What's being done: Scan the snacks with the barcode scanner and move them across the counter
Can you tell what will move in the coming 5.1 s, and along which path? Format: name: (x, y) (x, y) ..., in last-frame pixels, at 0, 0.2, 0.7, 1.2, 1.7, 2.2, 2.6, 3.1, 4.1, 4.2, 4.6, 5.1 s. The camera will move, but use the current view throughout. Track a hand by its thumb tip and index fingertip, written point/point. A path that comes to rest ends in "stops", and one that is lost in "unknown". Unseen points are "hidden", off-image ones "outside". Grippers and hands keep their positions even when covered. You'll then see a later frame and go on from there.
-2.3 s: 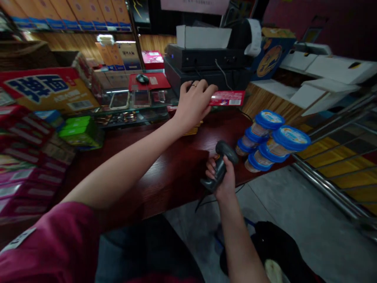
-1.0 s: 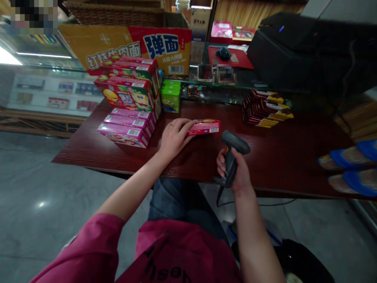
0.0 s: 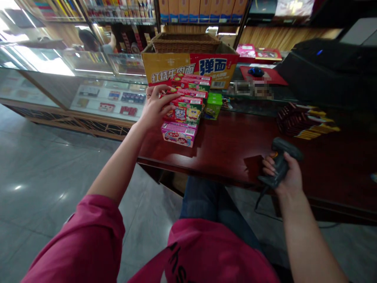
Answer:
dark gray barcode scanner: (282, 160) (280, 160) (285, 161) (345, 172) outside outside (332, 167) (270, 150) (275, 152) (276, 152) (275, 153) (306, 159)
red snack box: (181, 99) (184, 94) (189, 92) stops
blue-lidded snack cup: outside outside outside outside outside outside (263, 130) (233, 128) (216, 120) (215, 118) (213, 118) (212, 118)
left hand: (174, 106)/(178, 97) (175, 106)/(181, 96) (187, 112)/(194, 91) (285, 155)/(301, 149) outside outside (273, 119)/(275, 124) (239, 123)/(233, 117) (218, 125)/(221, 119) (218, 125)/(222, 121) (214, 122)/(217, 117) (246, 141)/(251, 139)
right hand: (280, 152)/(280, 156) (278, 152)/(278, 156) (283, 152)/(280, 156) (350, 163)/(337, 166) outside outside (335, 160)/(318, 163) (268, 144)/(258, 150) (273, 146)/(263, 151) (273, 146)/(264, 151) (272, 147)/(264, 151) (304, 152)/(292, 155)

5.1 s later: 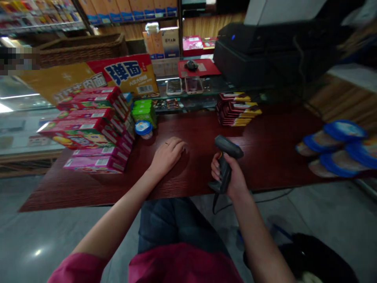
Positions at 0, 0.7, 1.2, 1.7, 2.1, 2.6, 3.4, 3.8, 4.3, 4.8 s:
dark gray barcode scanner: (226, 160) (296, 177) (300, 177) (265, 165) (197, 162) (187, 161) (190, 164) (191, 164) (191, 164) (238, 161)
blue-lidded snack cup: (336, 134) (336, 134) (329, 129) (239, 128) (167, 139) (170, 138) (144, 125) (140, 121) stops
left hand: (180, 149)/(186, 144) (324, 136)/(318, 119) (329, 135)/(326, 120) (242, 130)/(237, 114) (168, 136)/(167, 132) (168, 134)/(170, 132) (152, 130)/(142, 121) (144, 124)/(139, 115) (152, 127)/(140, 113) (192, 148)/(195, 134)
right hand: (222, 154)/(216, 158) (299, 169)/(285, 170) (304, 171)/(288, 170) (264, 157)/(256, 159) (194, 157)/(191, 163) (182, 156)/(180, 162) (184, 160)/(183, 164) (185, 160)/(182, 165) (186, 159)/(183, 164) (235, 154)/(230, 158)

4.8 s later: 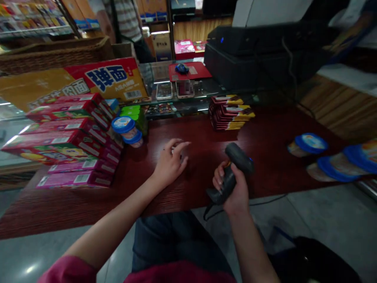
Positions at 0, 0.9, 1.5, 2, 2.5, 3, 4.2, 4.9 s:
dark gray barcode scanner: (233, 171) (297, 178) (276, 175) (175, 175) (174, 176) (176, 177) (184, 173) (317, 208)
blue-lidded snack cup: (307, 145) (308, 145) (234, 148) (153, 148) (159, 150) (146, 149) (118, 113) (118, 113)
left hand: (184, 156)/(187, 142) (311, 157)/(312, 133) (234, 145)/(232, 142) (142, 142)/(155, 142) (147, 141)/(159, 143) (154, 156)/(136, 138) (152, 150)/(131, 130) (297, 153)/(290, 132)
right hand: (230, 163)/(224, 167) (303, 173)/(291, 172) (275, 166)/(267, 169) (169, 169)/(167, 174) (168, 171)/(168, 177) (169, 172)/(169, 177) (179, 169)/(177, 173) (320, 200)/(306, 199)

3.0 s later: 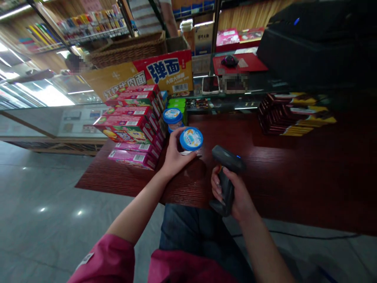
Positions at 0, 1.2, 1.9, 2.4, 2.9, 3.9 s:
dark gray barcode scanner: (227, 175) (236, 173) outside outside outside (229, 147)
blue-lidded snack cup: (191, 141) (169, 104) stops
blue-lidded snack cup: outside outside outside outside (335, 136) (196, 131)
left hand: (201, 150)/(185, 129) (198, 143)/(184, 121) outside unknown
right hand: (221, 169)/(216, 174) (232, 168)/(226, 171) outside outside outside (225, 142)/(223, 147)

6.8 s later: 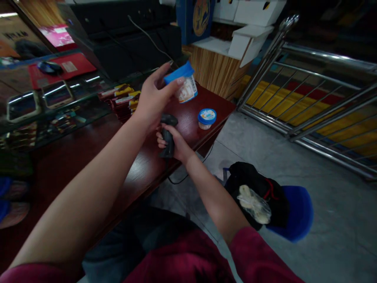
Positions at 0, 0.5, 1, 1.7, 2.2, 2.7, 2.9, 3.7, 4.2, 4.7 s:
dark gray barcode scanner: (168, 135) (117, 156) (96, 174) (95, 173) (96, 173) (100, 170) (105, 165) (225, 136) (209, 139) (98, 175)
blue-lidded snack cup: (183, 83) (66, 164) (59, 175) outside outside outside stops
blue-lidded snack cup: (206, 119) (206, 119) (206, 119) (206, 119) (206, 119) (206, 119) (206, 119) (207, 119) (189, 124) (62, 182)
left hand: (184, 81)/(178, 66) (42, 164)/(61, 157) (38, 178)/(47, 162) outside outside outside outside (212, 133)/(198, 108) (198, 132)/(183, 110) (62, 187)/(59, 174)
right hand: (161, 124)/(160, 129) (105, 149)/(110, 159) (81, 173)/(96, 178) (81, 170)/(90, 179) (84, 169)/(90, 177) (87, 168)/(95, 174) (92, 163)/(99, 168) (222, 132)/(216, 135) (205, 135)/(202, 138) (89, 174)/(93, 177)

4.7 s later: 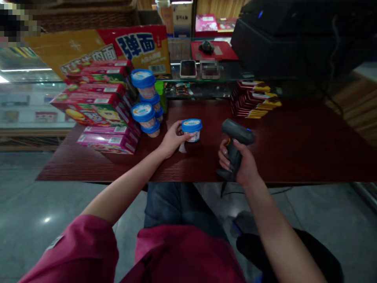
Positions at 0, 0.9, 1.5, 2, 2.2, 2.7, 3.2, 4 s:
dark gray barcode scanner: (235, 146) (202, 148) (204, 143) (203, 139) (203, 139) (206, 139) (260, 141) (276, 140)
blue-lidded snack cup: (191, 130) (175, 127) (164, 129) (137, 95) (137, 94) (136, 98) stops
left hand: (197, 135)/(190, 124) (178, 127)/(176, 124) (175, 140)/(161, 115) (145, 103)/(133, 85) (144, 105)/(138, 88) (158, 124)/(143, 98) (227, 127)/(225, 111) (237, 108)/(234, 108)
right hand: (233, 141)/(226, 144) (197, 144)/(195, 151) (199, 134)/(197, 140) (199, 132)/(197, 136) (199, 132)/(196, 137) (203, 131)/(199, 137) (259, 133)/(251, 137) (275, 133)/(269, 138)

